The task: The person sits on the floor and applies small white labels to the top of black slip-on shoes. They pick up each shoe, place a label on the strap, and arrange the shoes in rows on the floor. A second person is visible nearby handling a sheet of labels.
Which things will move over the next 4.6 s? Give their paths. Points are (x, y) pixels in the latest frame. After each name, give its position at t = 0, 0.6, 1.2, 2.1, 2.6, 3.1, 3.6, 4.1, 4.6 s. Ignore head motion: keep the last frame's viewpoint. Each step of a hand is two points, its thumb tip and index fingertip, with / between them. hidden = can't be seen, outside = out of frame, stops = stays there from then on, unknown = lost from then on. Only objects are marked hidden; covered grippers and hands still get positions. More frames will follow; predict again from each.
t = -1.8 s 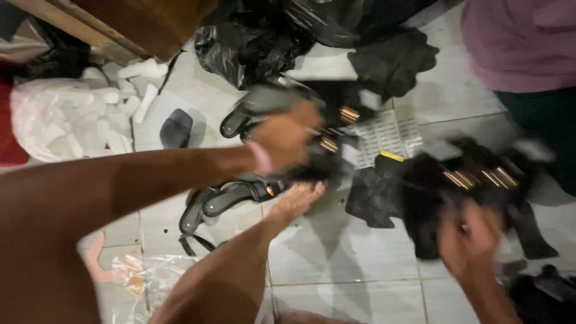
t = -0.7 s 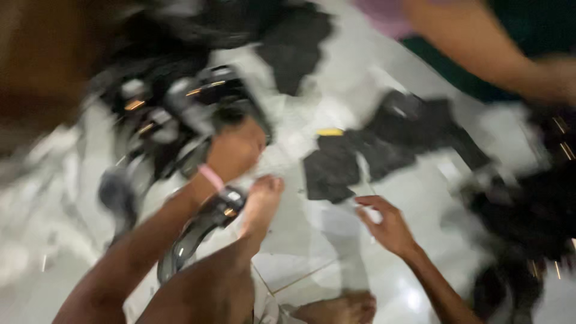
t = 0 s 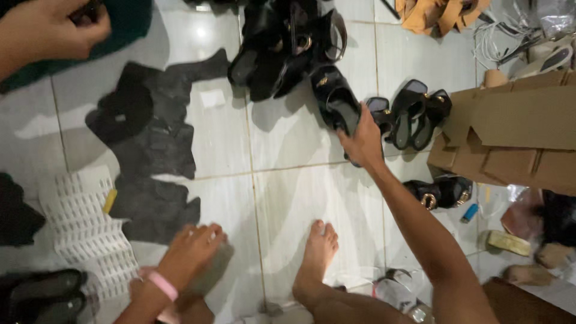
black sandal with gold buckle: (337, 101) (292, 136) (286, 140) (272, 137) stops
black sandal with gold buckle: hidden hidden hidden hidden (278, 38) (246, 33) (243, 140) (213, 137) (203, 147)
black sandal with gold buckle: hidden hidden hidden hidden hidden (363, 9) (318, 89) (223, 131) (234, 134)
left hand: (210, 253)/(221, 239) (293, 187)/(285, 163) (285, 178)/(277, 159) (234, 59)/(222, 35) (243, 62)/(243, 34) (211, 3)/outside (231, 95)/(222, 84) (207, 123)/(217, 116) (206, 141)/(186, 124)
right hand: (333, 132)/(362, 101) (334, 153)/(344, 127) (337, 140)/(363, 105) (287, 73)/(302, 27) (297, 26)/outside (361, 11)/outside (336, 106)/(328, 79) (242, 173)/(214, 178) (251, 193)/(230, 180)

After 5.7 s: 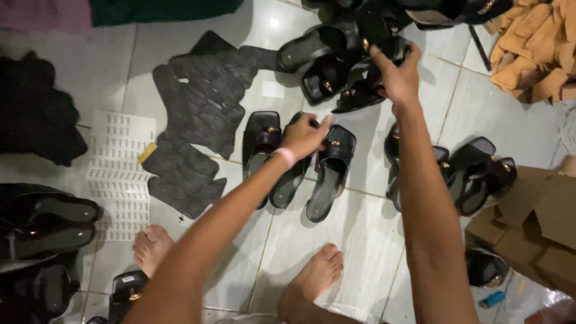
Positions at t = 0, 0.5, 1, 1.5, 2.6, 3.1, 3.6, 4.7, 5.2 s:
black sandal with gold buckle: (387, 63) (480, 104) (441, 158) (377, 163) stops
black sandal with gold buckle: (356, 90) (377, 114) (337, 107) (323, 105) (336, 111) (352, 130) (356, 128) (385, 152) (388, 165)
black sandal with gold buckle: hidden hidden hidden hidden hidden hidden hidden (310, 118) (345, 130)
left hand: (333, 117)/(316, 116) (350, 107)/(343, 91) (318, 72)/(323, 63) (307, 58)/(312, 51) (326, 59)/(329, 54) unknown
right hand: (375, 51)/(407, 42) (538, 140)/(492, 110) (464, 168)/(453, 164) (426, 169)/(417, 155) (368, 204)/(394, 185) (350, 168)/(352, 155) (347, 169)/(346, 160) (387, 170)/(385, 166) (389, 189)/(378, 188)

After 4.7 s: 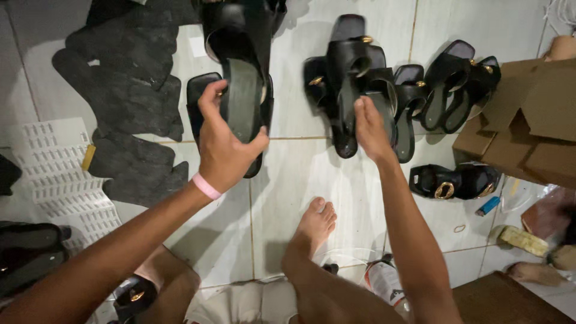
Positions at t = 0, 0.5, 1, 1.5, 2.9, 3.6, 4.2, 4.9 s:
black sandal with gold buckle: (347, 83) (356, 96) (347, 100) (324, 89) stops
black sandal with gold buckle: (239, 63) (284, 66) (257, 83) (127, 130) (137, 97) stops
left hand: (264, 131)/(224, 84) (295, 149)/(253, 92) (275, 150)/(234, 97) (168, 182)/(124, 151) (96, 184)/(65, 172) (109, 191)/(75, 174) stops
right hand: (356, 102)/(355, 99) (363, 122)/(351, 125) (360, 124)/(365, 118) (259, 91)/(258, 75) (48, 116)/(27, 112) (37, 120)/(26, 118) (39, 118)/(24, 114) (48, 117)/(26, 112)

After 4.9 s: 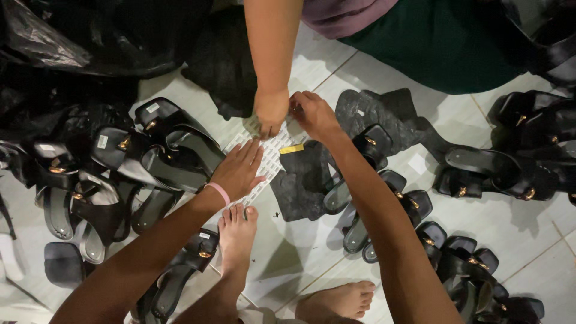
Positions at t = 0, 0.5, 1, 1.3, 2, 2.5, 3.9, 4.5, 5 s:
black sandal with gold buckle: (360, 162) (360, 162) (360, 162) (360, 162) (360, 162) (360, 162) (360, 162) (355, 174) (355, 174)
small white label: hidden hidden hidden hidden (462, 222) (464, 220) (412, 148) (380, 137) (378, 138)
left hand: (263, 177)/(259, 147) (262, 178)/(260, 147) (262, 179)/(259, 148) (261, 180)/(259, 149) (444, 222)/(449, 211) (443, 223)/(446, 215) (397, 148)/(402, 131) (352, 167)/(373, 143) (352, 166)/(374, 142)
right hand: (294, 114)/(291, 103) (294, 112)/(291, 101) (292, 113)/(283, 103) (293, 118)/(291, 106) (500, 235)/(469, 224) (480, 235)/(465, 228) (412, 157)/(415, 155) (384, 137)/(390, 139) (381, 141)/(386, 140)

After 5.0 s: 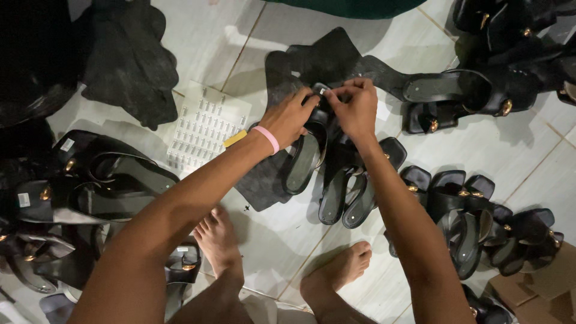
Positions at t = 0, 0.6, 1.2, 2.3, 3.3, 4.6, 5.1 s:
sheet of white labels: (205, 133) (205, 133) (205, 133) (207, 148) (206, 148) (201, 141) (201, 141)
left hand: (304, 132)/(317, 98) (305, 132)/(317, 99) (298, 128)/(295, 91) (210, 136)/(181, 99) (209, 130)/(191, 106) (211, 181)/(207, 171) (234, 169)/(228, 148)
right hand: (327, 94)/(333, 90) (328, 91)/(359, 73) (342, 78)/(347, 78) (381, 137)/(383, 133) (410, 166)/(410, 158) (248, 243)/(231, 223) (252, 163)/(247, 142)

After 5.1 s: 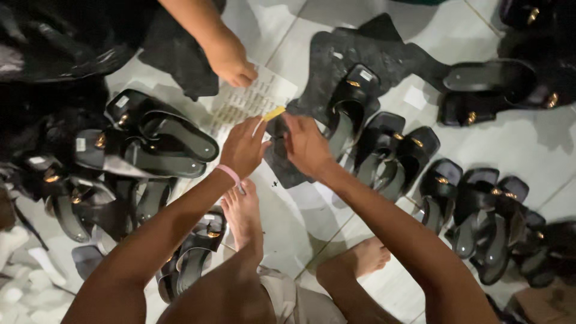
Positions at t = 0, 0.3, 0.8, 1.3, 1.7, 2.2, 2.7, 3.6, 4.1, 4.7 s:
left hand: (268, 144)/(265, 121) (271, 138)/(264, 110) (269, 135)/(268, 107) (269, 135)/(268, 107) (269, 135)/(269, 108) (267, 134)/(268, 111) (269, 132)/(267, 108) (265, 102)/(273, 93) (261, 105)/(275, 94) (262, 105)/(269, 94)
right hand: (287, 137)/(285, 115) (289, 111)/(282, 92) (284, 116)/(273, 95) (278, 109)/(273, 97) (276, 105)/(274, 93) (278, 121)/(268, 95) (275, 115)/(270, 90) (293, 109)/(292, 89) (333, 115)/(337, 93) (339, 123)/(343, 102)

